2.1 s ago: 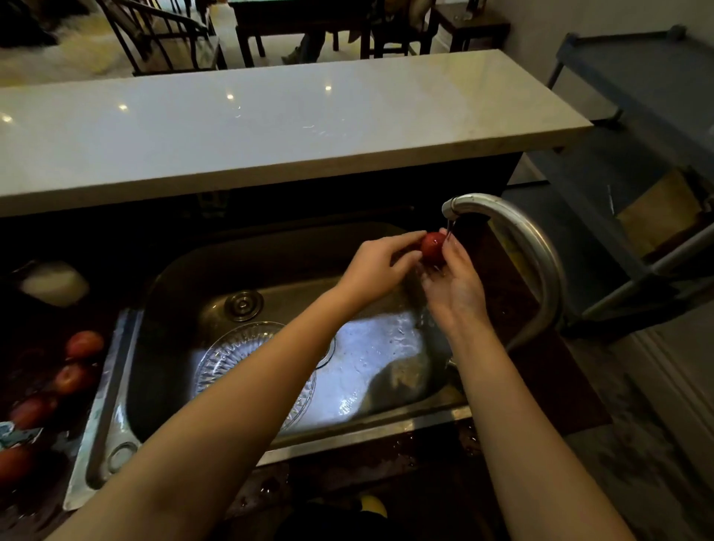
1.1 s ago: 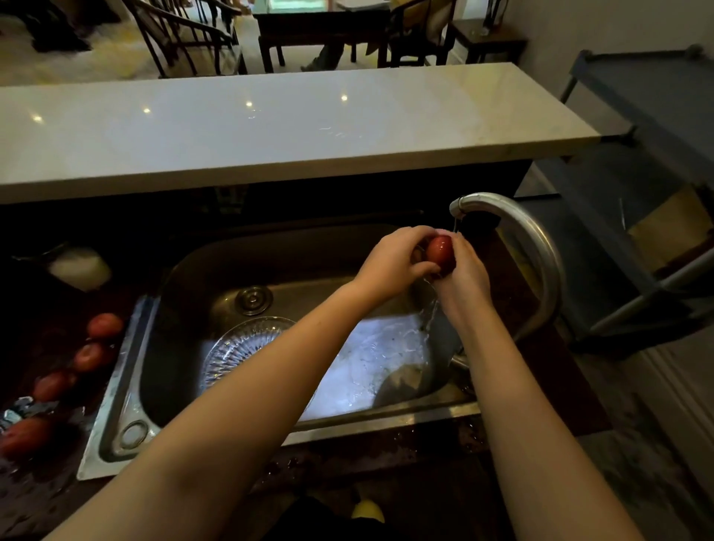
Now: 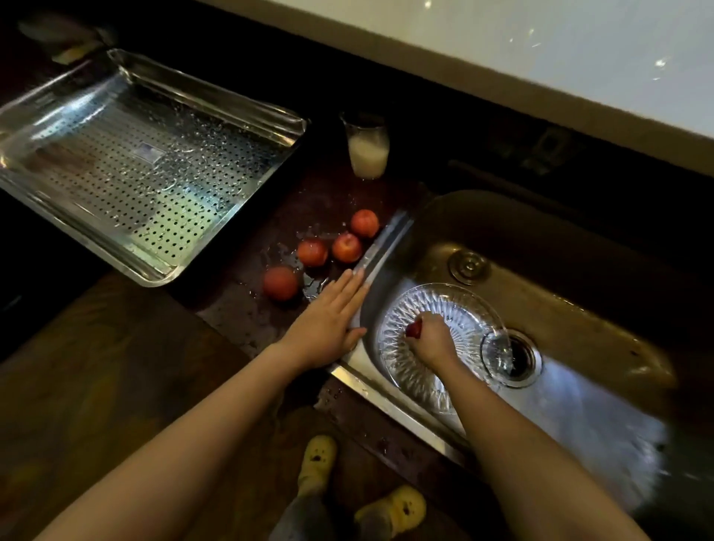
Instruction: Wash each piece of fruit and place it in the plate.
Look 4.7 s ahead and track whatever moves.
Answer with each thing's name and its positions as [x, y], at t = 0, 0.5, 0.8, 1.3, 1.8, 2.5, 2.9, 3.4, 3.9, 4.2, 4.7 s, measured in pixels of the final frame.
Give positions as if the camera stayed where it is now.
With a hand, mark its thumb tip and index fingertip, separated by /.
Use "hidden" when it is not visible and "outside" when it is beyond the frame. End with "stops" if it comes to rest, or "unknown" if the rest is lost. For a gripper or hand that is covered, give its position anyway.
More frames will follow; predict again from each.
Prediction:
large red plum: [281, 283] [281, 283] [282, 283] [283, 283] [347, 259] outside outside outside outside outside hidden
left hand: [366, 325]/[367, 277] [363, 323]/[367, 278] [301, 292]/[286, 243] [289, 297]/[275, 268] [351, 287]/[350, 235] outside outside outside outside outside outside
right hand: [405, 339]/[417, 324] [400, 326]/[415, 303] [376, 264]/[387, 243] [289, 297]/[289, 260] [350, 283]/[352, 240] outside outside outside outside outside outside

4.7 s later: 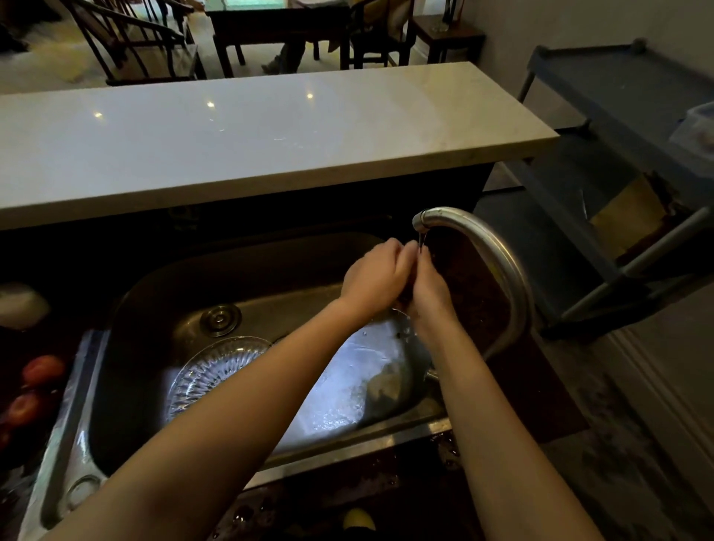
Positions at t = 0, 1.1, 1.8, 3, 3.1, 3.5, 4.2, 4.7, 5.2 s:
large red plum: hidden [286, 321] [232, 394] hidden hidden [239, 397] stops
red-orange plum: [26, 408] [26, 408] [26, 408] [35, 408] [36, 407] [49, 393] [382, 305] [418, 292] [416, 282]
left hand: [412, 243]/[407, 254] [197, 330]/[202, 307] [111, 455]/[82, 420] [80, 484]/[60, 442] [81, 485]/[59, 443] [46, 451]/[35, 416] [367, 305]/[377, 296] [420, 280]/[417, 282] [415, 291]/[421, 264]
right hand: [418, 247]/[394, 259] [264, 340]/[282, 311] [226, 404]/[225, 380] [24, 429]/[45, 386] [27, 428]/[43, 389] [46, 421]/[41, 382] [370, 324]/[379, 288] [406, 303]/[417, 270] [407, 296]/[419, 257]

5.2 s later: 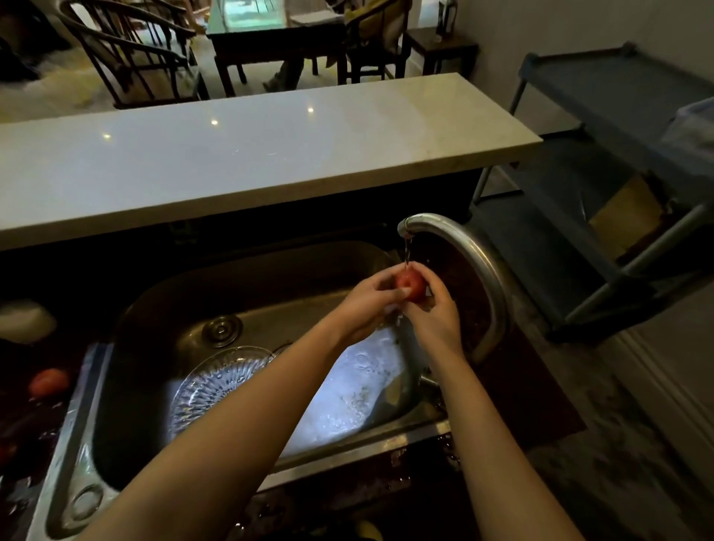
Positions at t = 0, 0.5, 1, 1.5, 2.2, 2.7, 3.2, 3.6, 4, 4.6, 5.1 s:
red-orange plum: [409, 284] [396, 277] [396, 275] [402, 265] [400, 260] [318, 324] [262, 386] [250, 380] [254, 383] [261, 389] [267, 394]
left hand: [409, 293]/[414, 267] [407, 290]/[401, 260] [402, 287]/[400, 251] [402, 285]/[407, 242] [394, 278]/[397, 238] [210, 341]/[216, 316] [107, 458]/[86, 429] [106, 460]/[86, 434] [110, 460]/[89, 429] [104, 458]/[76, 425] [83, 453]/[66, 416]
right hand: [401, 299]/[411, 260] [410, 264]/[396, 260] [409, 253]/[386, 260] [419, 251]/[394, 243] [389, 263]/[398, 245] [298, 330]/[317, 320] [261, 390]/[256, 377] [255, 384]/[240, 373] [208, 379]/[195, 358] [48, 399]/[61, 355] [41, 396]/[34, 362]

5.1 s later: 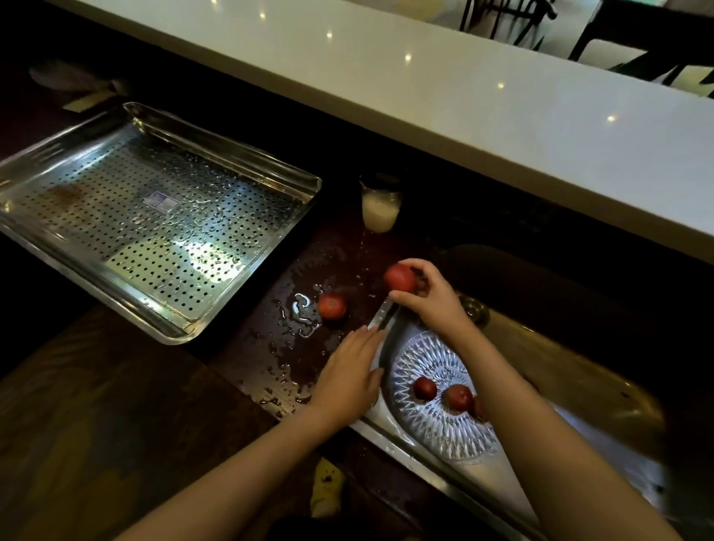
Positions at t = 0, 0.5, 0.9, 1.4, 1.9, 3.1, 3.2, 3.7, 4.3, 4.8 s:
red-orange plum: [399, 279] [636, 345] outside outside outside outside outside outside outside [587, 467]
left hand: [384, 362]/[386, 321] [606, 333]/[636, 338] outside outside outside outside outside outside outside [422, 346]/[443, 322]
right hand: [389, 297]/[397, 265] [607, 368]/[649, 329] outside outside outside outside outside outside outside [586, 471]/[597, 461]

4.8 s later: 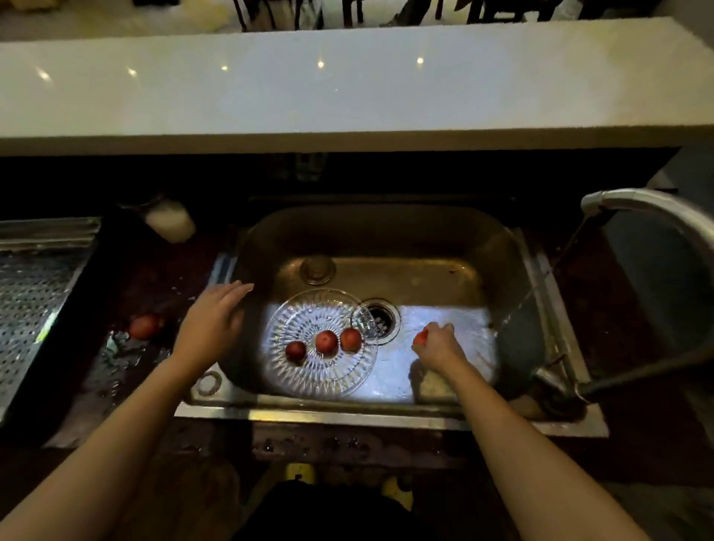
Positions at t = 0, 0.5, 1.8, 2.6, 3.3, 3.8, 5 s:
red-orange plum: [422, 339] [322, 317] hidden [308, 323] stops
red plum: [145, 327] [145, 327] [140, 325] [416, 265] [540, 276] [558, 273] [569, 274]
left hand: [236, 317]/[249, 289] [216, 344]/[213, 309] [147, 340]/[134, 314] [410, 284]/[412, 252] [524, 289]/[528, 261] [545, 255]/[556, 275] [596, 264]/[591, 267]
right hand: [417, 342]/[428, 330] [319, 327]/[321, 306] [152, 336]/[146, 308] [414, 283]/[419, 248] [526, 286]/[551, 262] [534, 274]/[560, 244] [590, 285]/[583, 268]

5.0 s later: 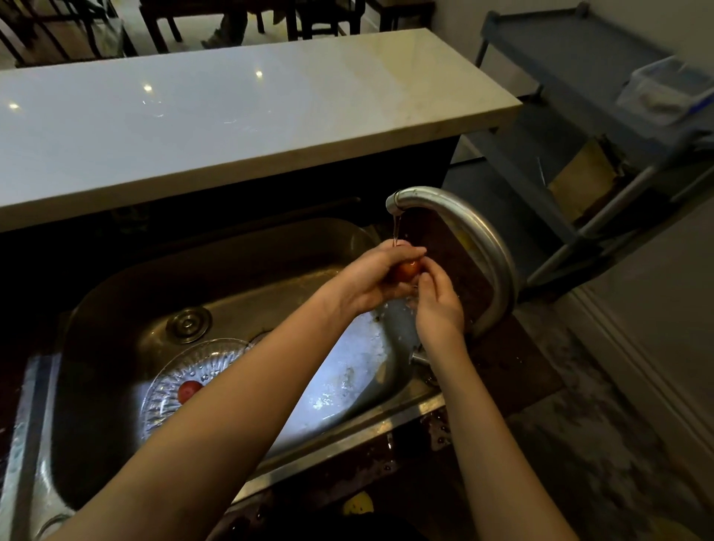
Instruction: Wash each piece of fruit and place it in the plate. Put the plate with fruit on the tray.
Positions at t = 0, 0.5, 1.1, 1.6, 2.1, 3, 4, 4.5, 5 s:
large red plum: [217, 401] [217, 401] [217, 401] [217, 401] [217, 401] [219, 397] [222, 340] [178, 339] outside
red-orange plum: [242, 385] [242, 385] [242, 385] [242, 385] [242, 385] [242, 385] [228, 318] [182, 313] outside
red plum: [405, 265] [397, 256] [359, 264] [302, 300] [175, 392] [213, 374] [208, 312] [161, 305] outside
clear cut-glass plate: [204, 402] [204, 402] [204, 402] [204, 402] [204, 402] [208, 402] [195, 350] [138, 362] outside
metal faucet handle: [419, 357] [419, 357] [422, 339] [416, 343] [419, 360] hidden hidden hidden hidden
left hand: [421, 251]/[419, 254] [415, 231]/[412, 244] [381, 275]/[374, 258] [319, 308]/[315, 292] [194, 392]/[192, 387] [233, 396]/[223, 360] [234, 329]/[225, 302] [187, 327]/[180, 293] outside
right hand: [423, 269]/[417, 255] [407, 266]/[393, 261] [416, 347]/[410, 334] [409, 355]/[409, 335] [269, 394]/[272, 377] [261, 377]/[266, 385] [250, 277]/[256, 301] [212, 259]/[225, 286] [38, 300]/[39, 335]

